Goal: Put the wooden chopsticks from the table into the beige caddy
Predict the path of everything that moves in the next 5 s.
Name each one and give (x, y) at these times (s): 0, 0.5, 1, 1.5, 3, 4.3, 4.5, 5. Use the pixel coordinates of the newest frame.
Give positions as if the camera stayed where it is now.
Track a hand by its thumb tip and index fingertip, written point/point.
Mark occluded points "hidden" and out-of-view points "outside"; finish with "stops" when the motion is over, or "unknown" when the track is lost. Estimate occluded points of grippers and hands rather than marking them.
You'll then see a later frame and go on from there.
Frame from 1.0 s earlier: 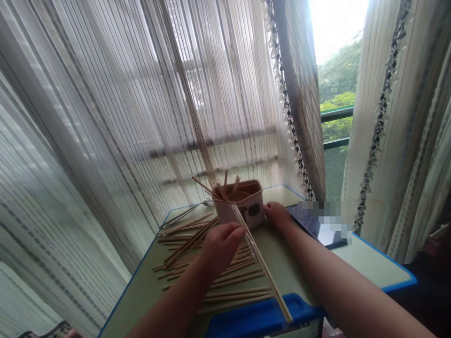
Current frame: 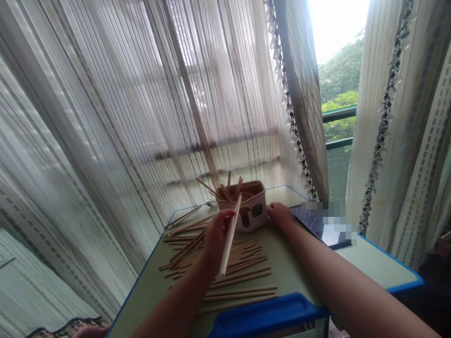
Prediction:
plastic-wrapped wooden chopsticks: (231, 235) (219, 220) (266, 256) (310, 301) (239, 171) (281, 270) (281, 271) (271, 232)
left hand: (233, 221)/(234, 215) (232, 212)/(231, 211) (243, 224)/(244, 228) (266, 258)/(277, 250) (243, 195)/(243, 196) (255, 237)/(257, 224) (262, 247)/(265, 244) (256, 211)/(267, 201)

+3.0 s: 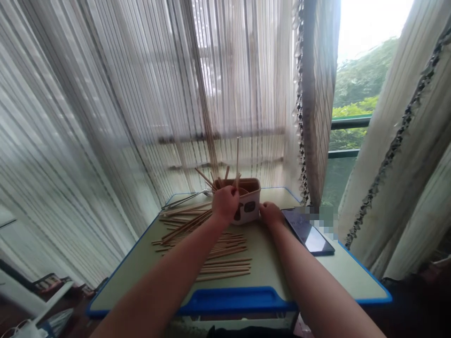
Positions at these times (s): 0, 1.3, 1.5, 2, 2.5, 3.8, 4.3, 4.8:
plastic-wrapped wooden chopsticks: (237, 167) (258, 264) (260, 265) (254, 230) (241, 158) (215, 189) (221, 191) (223, 189)
left hand: (237, 191)/(237, 192) (240, 231)/(245, 220) (246, 241)/(250, 239) (244, 209)/(256, 201) (243, 173)/(249, 166) (218, 187)/(215, 175) (225, 189)/(217, 177) (226, 200)/(228, 187)

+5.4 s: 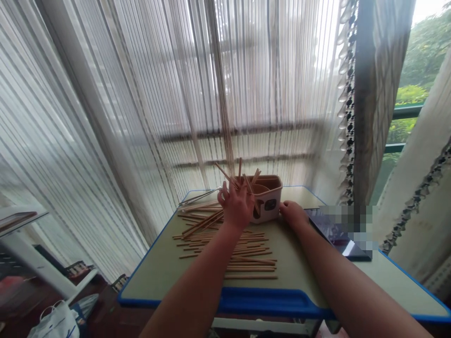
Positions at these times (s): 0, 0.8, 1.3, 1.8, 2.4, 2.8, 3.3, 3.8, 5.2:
plastic-wrapped wooden chopsticks: (248, 186) (238, 186) hidden hidden hidden hidden hidden hidden hidden
pale wooden chopsticks: hidden hidden hidden (217, 213) (217, 194) (211, 188) (217, 186) (244, 194) (260, 188)
left hand: (253, 196)/(246, 183) (232, 198)/(222, 182) (225, 207)/(223, 204) (226, 205)/(227, 204) (221, 189)/(221, 188) (211, 188)/(211, 187) (225, 196)/(224, 197) (247, 199)/(241, 199) (262, 205)/(259, 193)

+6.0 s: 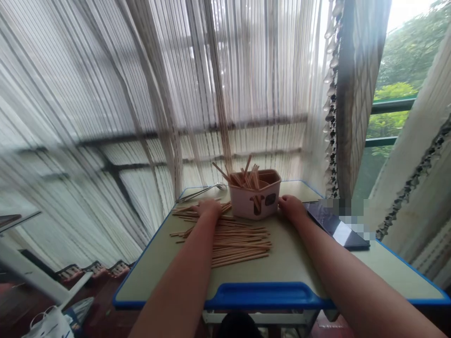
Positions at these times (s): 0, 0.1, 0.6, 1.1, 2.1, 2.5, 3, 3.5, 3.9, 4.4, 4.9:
pale wooden chopsticks: hidden hidden (209, 201) (209, 182) (218, 182) (223, 179) (245, 182) (247, 182) stops
left hand: (219, 202)/(215, 203) (219, 203)/(216, 203) (216, 201)/(216, 197) (214, 177)/(214, 174) (212, 183)/(212, 188) (217, 184)/(215, 187) (245, 189)/(243, 189) (252, 192)/(254, 180) (248, 190)/(244, 178) (253, 193)/(257, 180) (247, 190)/(246, 174)

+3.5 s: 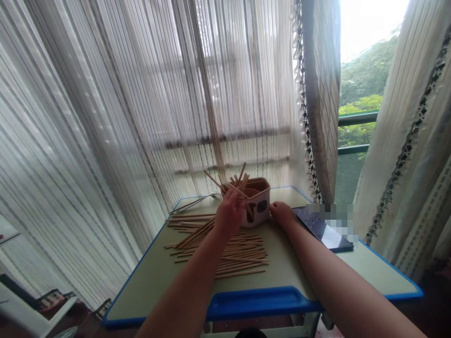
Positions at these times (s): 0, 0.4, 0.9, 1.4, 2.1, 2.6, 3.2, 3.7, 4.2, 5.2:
left hand: (242, 200)/(243, 189) (238, 198)/(234, 186) (243, 200)/(246, 188) (237, 198)/(235, 183) (236, 199)/(233, 184) (237, 200)/(233, 184) (237, 199)/(232, 184) (236, 199)/(233, 184) (234, 198)/(231, 182) (238, 203)/(237, 195)

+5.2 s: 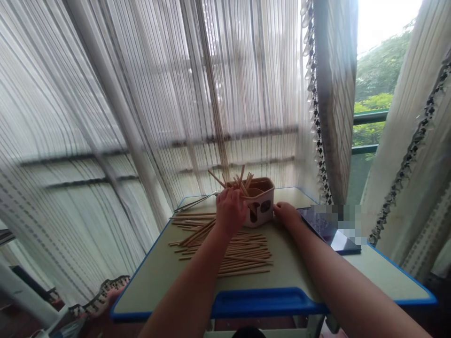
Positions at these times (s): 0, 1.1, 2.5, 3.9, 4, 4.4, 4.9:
left hand: (243, 202)/(242, 194) (251, 208)/(247, 207) (254, 210)/(250, 207) stops

